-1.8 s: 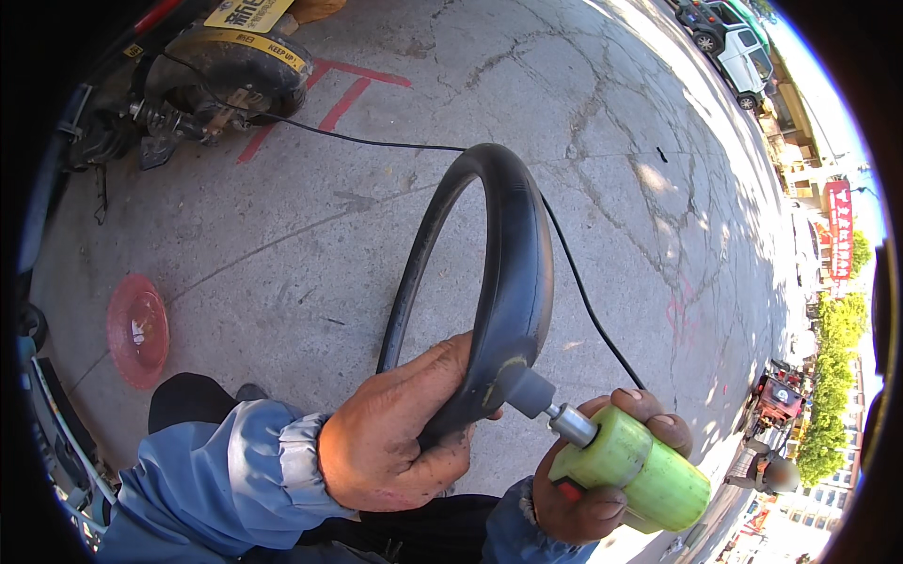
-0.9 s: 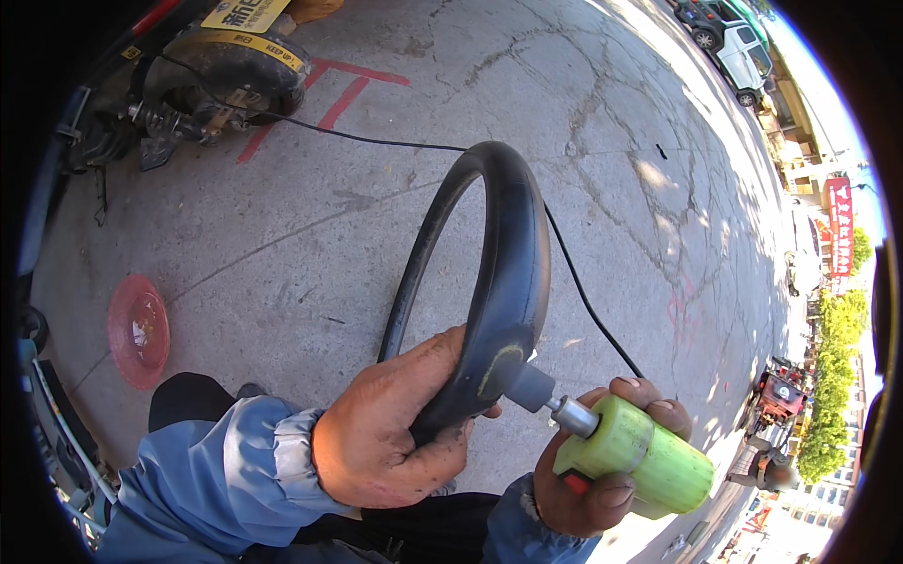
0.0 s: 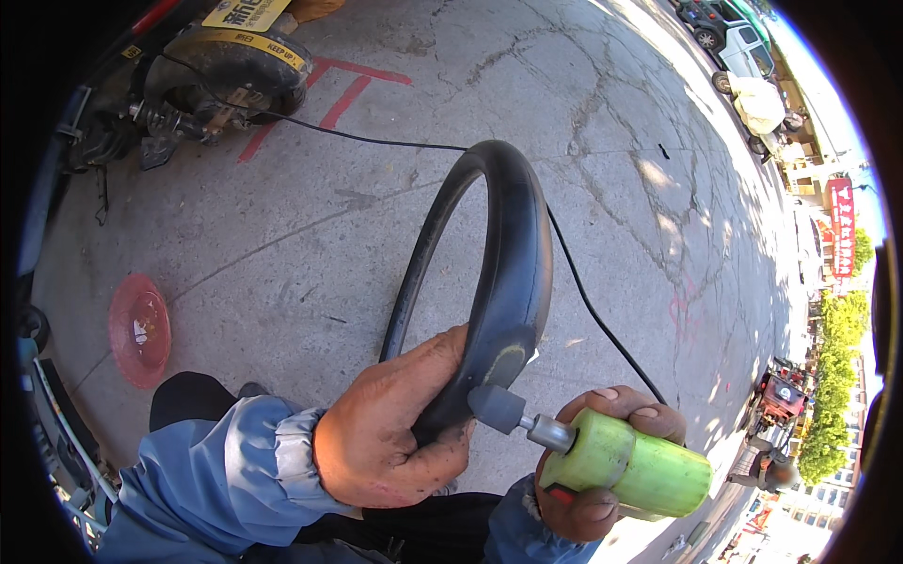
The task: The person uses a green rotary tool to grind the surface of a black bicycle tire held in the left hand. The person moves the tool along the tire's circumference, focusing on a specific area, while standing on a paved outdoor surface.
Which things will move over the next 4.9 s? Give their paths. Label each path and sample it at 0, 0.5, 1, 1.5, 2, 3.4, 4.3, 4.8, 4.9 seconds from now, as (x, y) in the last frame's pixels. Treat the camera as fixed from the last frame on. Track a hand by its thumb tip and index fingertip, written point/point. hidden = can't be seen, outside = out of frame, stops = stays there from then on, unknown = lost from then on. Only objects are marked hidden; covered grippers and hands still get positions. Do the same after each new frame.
left hand: (460, 427)/(493, 346) (458, 422)/(492, 316) (462, 426)/(489, 326) (458, 424)/(501, 315) (454, 423)/(494, 309) (462, 431)/(489, 332) (459, 428)/(493, 315) (454, 424)/(491, 306) (453, 425)/(490, 307)
right hand: (583, 491)/(656, 409) (608, 482)/(664, 398) (597, 486)/(656, 396) (575, 487)/(644, 397) (571, 480)/(647, 397) (552, 483)/(642, 400) (577, 489)/(642, 401) (582, 485)/(648, 400) (585, 483)/(649, 400)

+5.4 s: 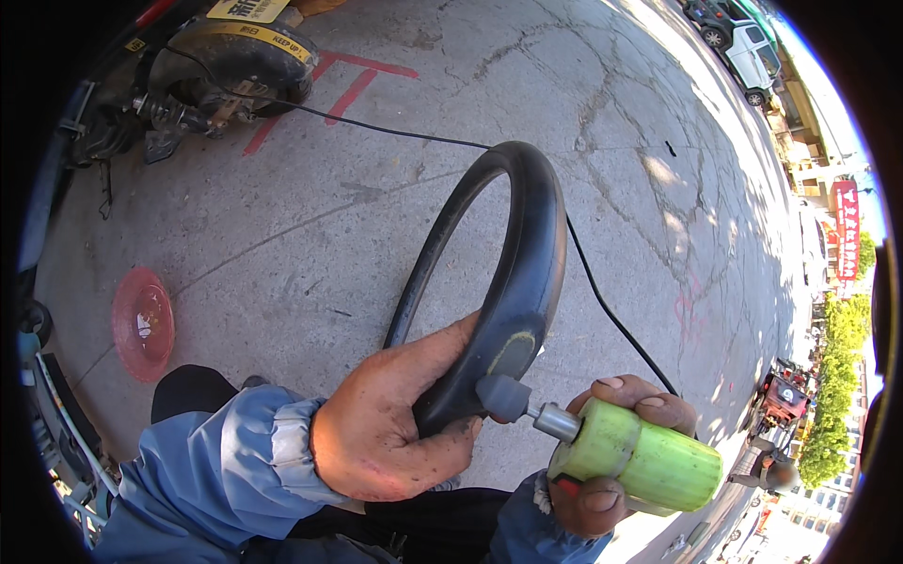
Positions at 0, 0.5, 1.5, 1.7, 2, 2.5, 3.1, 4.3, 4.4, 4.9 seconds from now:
black rubber inner tube: (523, 288) (523, 288) (519, 287) (522, 288) (521, 287) (519, 287) (528, 292) (550, 304) stops
green corded rotary tool: (634, 454) (639, 454) (642, 452) (636, 454) (645, 452) (641, 456) (639, 457) (656, 459) stops
left hand: (464, 424)/(502, 305) (465, 425)/(499, 308) (462, 426)/(499, 308) (467, 429)/(500, 326) (463, 424)/(499, 307) (465, 425)/(499, 321) (464, 427)/(512, 318) (482, 443)/(527, 359) stops
right hand: (581, 486)/(650, 397) (588, 490)/(654, 399) (594, 484)/(657, 397) (586, 488)/(650, 398) (606, 482)/(662, 398) (586, 492)/(655, 400) (578, 492)/(654, 403) (605, 482)/(676, 404) (619, 474)/(682, 401) (596, 489)/(673, 408)

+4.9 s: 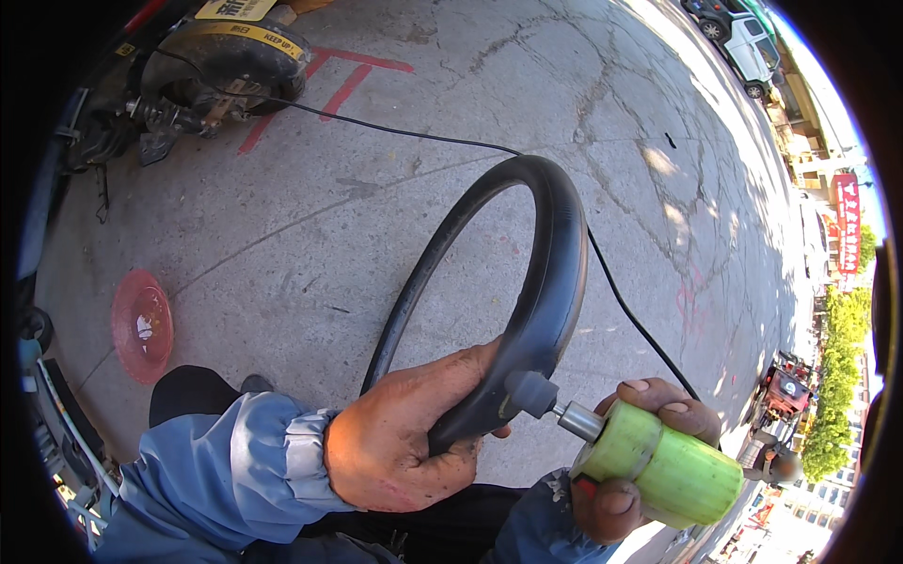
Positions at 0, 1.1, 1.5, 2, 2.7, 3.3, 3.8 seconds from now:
black rubber inner tube: (546, 300) (543, 299) (540, 297) (512, 290) (510, 296) (505, 290) (516, 295)
green corded rotary tool: (655, 462) (650, 466) (643, 477) (683, 454) (664, 443) (673, 436) (665, 432)
left hand: (475, 439)/(524, 358) (475, 443)/(522, 350) (457, 433)/(516, 323) (452, 433)/(498, 330) (451, 442)/(495, 348) (452, 439)/(495, 337) (453, 448)/(501, 345)
right hand: (594, 493)/(675, 406) (578, 492)/(666, 412) (542, 515)/(656, 417) (666, 487)/(699, 393) (594, 497)/(676, 384) (633, 481)/(685, 380) (631, 471)/(678, 379)

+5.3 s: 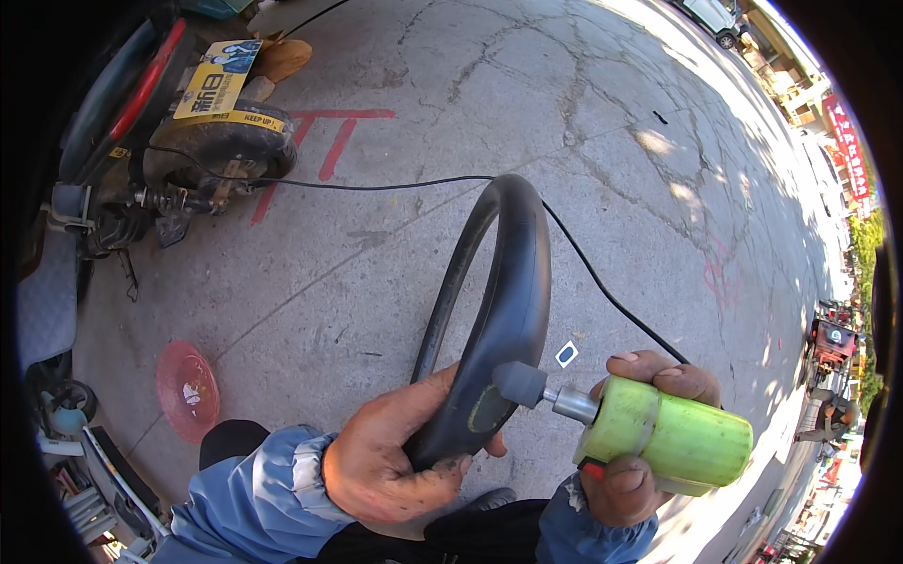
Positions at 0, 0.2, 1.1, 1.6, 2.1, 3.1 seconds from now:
black rubber inner tube: (509, 320) (511, 322) (491, 315) (486, 318) (476, 315) (502, 328)
green corded rotary tool: (657, 433) (655, 433) (662, 436) (659, 425) (650, 429) (688, 439)
left hand: (467, 462)/(493, 388) (463, 462)/(492, 390) (451, 452)/(481, 352) (449, 455)/(485, 358) (447, 448)/(479, 347) (467, 475)/(489, 371)
right hand: (605, 484)/(668, 372) (601, 487)/(666, 374) (611, 481)/(671, 374) (612, 474)/(669, 363) (589, 475)/(657, 368) (692, 492)/(720, 369)

